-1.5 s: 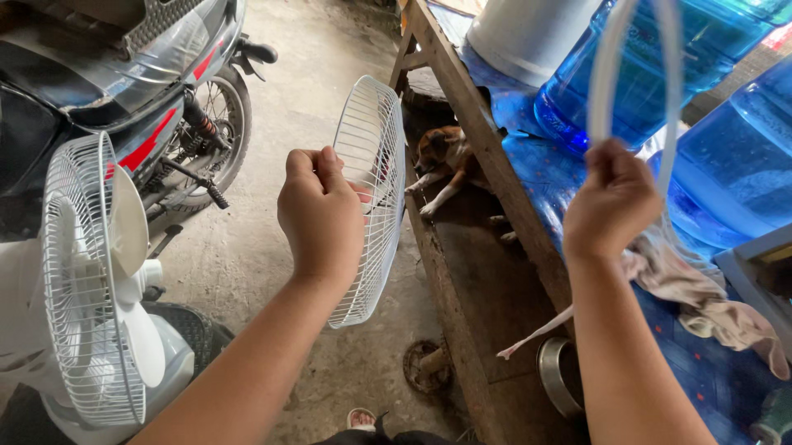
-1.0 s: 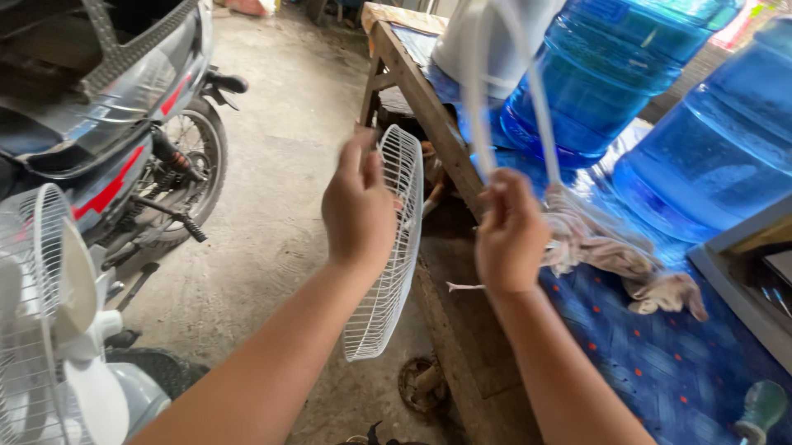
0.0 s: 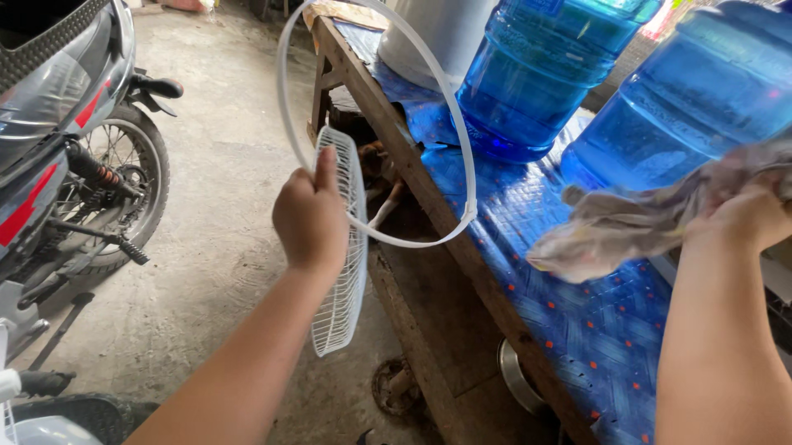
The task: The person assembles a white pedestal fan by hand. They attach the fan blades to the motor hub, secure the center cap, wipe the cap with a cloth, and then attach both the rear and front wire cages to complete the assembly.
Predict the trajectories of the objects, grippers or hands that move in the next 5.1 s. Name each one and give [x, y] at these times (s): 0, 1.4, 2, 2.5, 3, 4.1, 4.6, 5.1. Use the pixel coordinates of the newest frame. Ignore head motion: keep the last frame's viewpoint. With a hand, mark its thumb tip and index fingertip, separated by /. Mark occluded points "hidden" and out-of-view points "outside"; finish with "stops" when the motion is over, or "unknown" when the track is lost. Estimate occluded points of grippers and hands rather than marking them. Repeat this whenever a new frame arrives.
white wire front fan cage: [342, 241] [130, 328] [71, 352] [24, 383] [14, 366] outside outside outside
white plastic cage rim ring: [376, 117] [114, 340] [50, 365] [3, 387] outside outside outside outside
left hand: [330, 148]/[339, 199] outside outside outside outside outside outside outside
right hand: [781, 180]/[784, 174] [266, 310]/[242, 322] [220, 345]/[189, 349] [146, 380]/[105, 402] [106, 316]/[82, 344] outside outside outside

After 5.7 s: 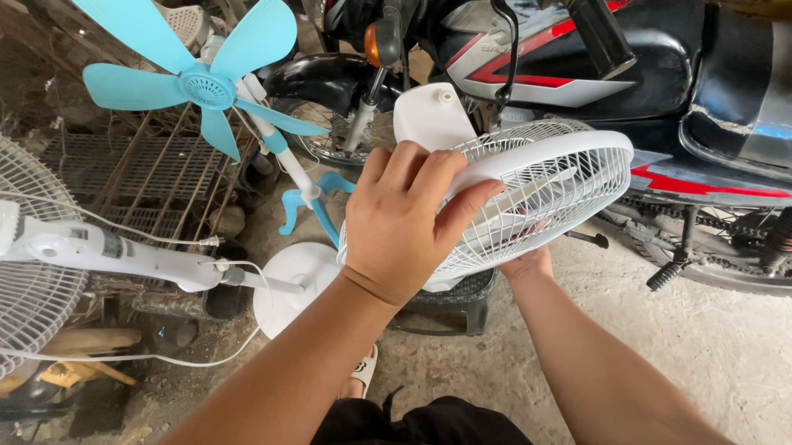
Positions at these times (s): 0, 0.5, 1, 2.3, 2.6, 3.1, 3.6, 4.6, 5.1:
white wire front fan cage: [510, 208] [489, 212] [450, 195] [340, 210] [340, 218] [354, 252] [352, 252] [365, 258] [368, 260]
white plastic cage rim ring: [507, 194] [486, 201] [441, 188] [332, 207] [334, 216] [352, 249] [351, 250] [362, 255] [366, 260]
white fan with blades and rear cage: [468, 173] [465, 189] [418, 198] [328, 208] [331, 216] [352, 247] [354, 250] [360, 252] [363, 256]
left hand: [494, 184]/[453, 172] [463, 150]/[421, 158] [332, 105]/[322, 139] [199, 186]/[214, 222] [204, 199]/[223, 223] [232, 252]/[250, 258] [235, 260]/[253, 271] [281, 268]/[263, 283] [281, 268]/[268, 288]
right hand: [536, 212]/[510, 197] [546, 226]/[520, 208] [586, 191]/[554, 195] [472, 153]/[471, 165] [464, 155]/[460, 169] [450, 180]/[448, 195] [441, 183]/[441, 186] stops

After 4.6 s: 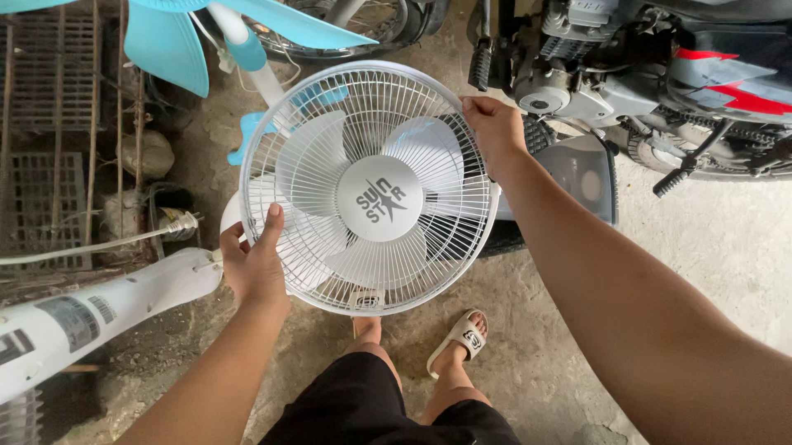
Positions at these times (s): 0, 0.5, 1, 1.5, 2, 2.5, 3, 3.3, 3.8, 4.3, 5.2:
white wire front fan cage: [372, 192] [375, 194] [370, 194] [364, 196] [364, 196] [368, 191] [368, 184] [370, 181] [378, 178] [406, 116] [536, 65]
white plastic cage rim ring: [369, 189] [373, 194] [368, 193] [362, 195] [362, 195] [366, 188] [363, 181] [365, 178] [369, 178] [393, 114] [516, 51]
white fan with blades and rear cage: [377, 192] [381, 193] [377, 192] [370, 194] [370, 194] [372, 190] [373, 186] [375, 183] [374, 179] [382, 122] [474, 81]
left hand: [279, 209]/[254, 223] [278, 209]/[260, 228] [273, 205]/[254, 223] [264, 211]/[258, 221] [265, 209]/[255, 219] [237, 217]/[259, 220] [236, 211]/[253, 215] [239, 205]/[250, 207] [227, 197]/[240, 202] [220, 66]/[237, 73] outside
right hand: [464, 102]/[458, 102] [457, 99]/[457, 104] [508, 136]/[490, 141] [499, 188]/[492, 165] [492, 191]/[486, 168] [499, 187]/[490, 172] [494, 187]/[490, 170] [492, 189]/[492, 182] [503, 190]/[493, 177] [493, 173]/[482, 154] [495, 173]/[481, 151]

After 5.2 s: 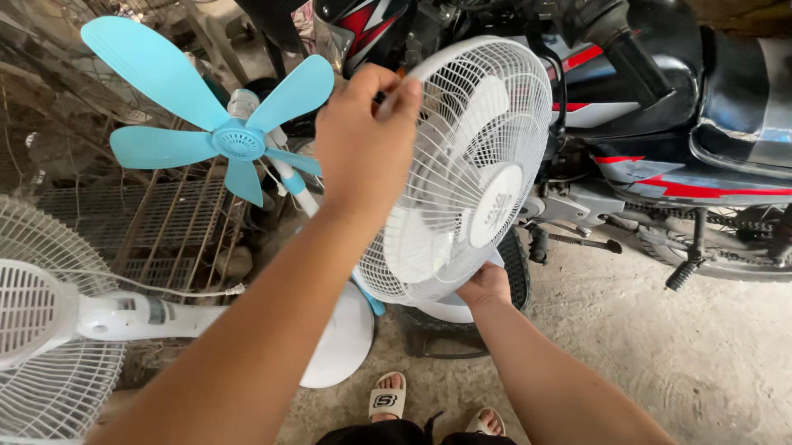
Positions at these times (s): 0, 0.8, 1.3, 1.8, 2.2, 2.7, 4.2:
white wire front fan cage: [464, 176] [462, 198] [465, 210] [477, 210] [497, 217] [499, 229] [513, 234]
white plastic cage rim ring: [448, 169] [437, 192] [434, 206] [443, 207] [472, 208] [475, 221] [535, 249]
white fan with blades and rear cage: [433, 192] [430, 202] [437, 216] stops
left hand: [418, 81]/[401, 92] [486, 77]/[468, 69] [476, 64]/[459, 67] [494, 71]/[465, 72] [510, 97]/[469, 78] [508, 113]/[482, 112] [519, 337]/[501, 293]
right hand: [479, 260]/[465, 243] [472, 233]/[447, 220] [469, 224]/[449, 225] [480, 211]/[457, 209] [481, 210]/[456, 208] [493, 202]/[463, 198] [516, 267]/[471, 251]

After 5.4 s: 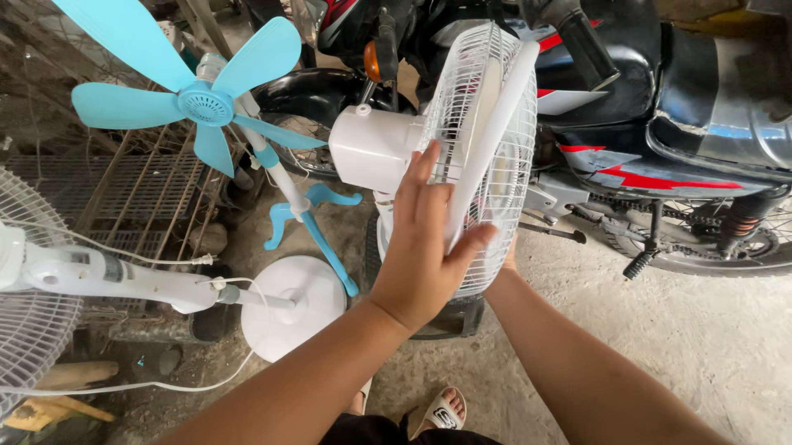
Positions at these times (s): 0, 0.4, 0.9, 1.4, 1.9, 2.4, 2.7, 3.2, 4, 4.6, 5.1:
white wire front fan cage: [497, 167] [480, 160] [438, 200] [433, 208] [414, 213] [453, 194] [450, 218] [447, 252] [429, 287] [410, 314] [396, 314]
white plastic cage rim ring: [485, 155] [487, 154] [436, 187] [409, 200] [344, 206] [385, 174] [385, 197] [415, 247] [429, 268] [410, 293] [412, 292]
white fan with blades and rear cage: [421, 158] [421, 158] [387, 179] [383, 169] [364, 160] [430, 144] [447, 163] [440, 229] stops
left hand: [487, 229]/[452, 190] [492, 214]/[470, 207] [404, 245]/[401, 231] [312, 243]/[315, 230] [260, 232]/[252, 228] [311, 151]/[306, 141] [324, 176]/[338, 140] [323, 219]/[330, 201] [276, 226]/[293, 215] [235, 237]/[270, 229] [316, 298]/[301, 266]
right hand: [500, 205]/[469, 191] [484, 201]/[453, 195] [471, 172]/[426, 177] [491, 213]/[453, 188] [486, 230]/[462, 202] [503, 247]/[490, 205] [502, 257]/[492, 215] [514, 271]/[470, 225] [641, 355]/[632, 305] [645, 342]/[626, 322] [631, 326]/[608, 310]

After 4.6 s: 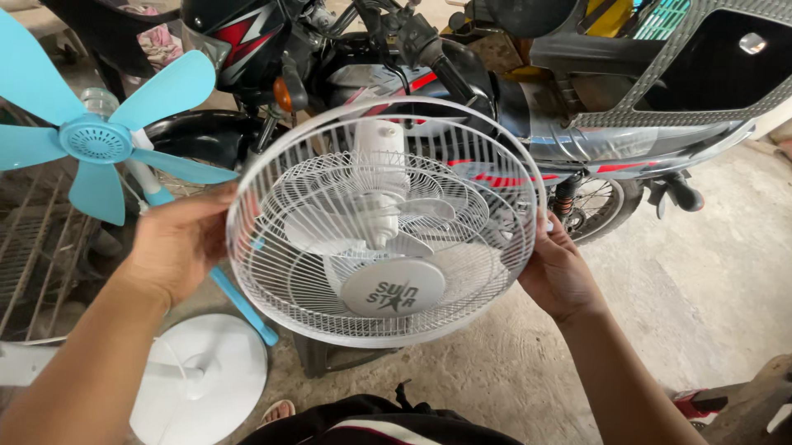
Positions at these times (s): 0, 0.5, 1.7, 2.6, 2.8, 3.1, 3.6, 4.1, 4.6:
white plastic cage rim ring: [386, 220] [390, 213] [379, 244] [400, 239] [397, 237] [396, 238] [391, 246] [398, 242] [400, 237]
left hand: [226, 195]/[254, 189] [326, 213]/[304, 197] [340, 210]/[335, 210] [363, 248]/[339, 175] [361, 244]/[340, 176] [359, 245]/[335, 179] [341, 229]/[333, 181] [345, 227]/[343, 190] [369, 247]/[358, 187]
right hand: [539, 219]/[526, 210] [529, 209]/[515, 204] [496, 216]/[490, 204] [503, 200]/[502, 190] [500, 202]/[500, 193] [499, 205]/[499, 192] [496, 212]/[501, 195] [513, 234]/[518, 234] [515, 229]/[519, 233]

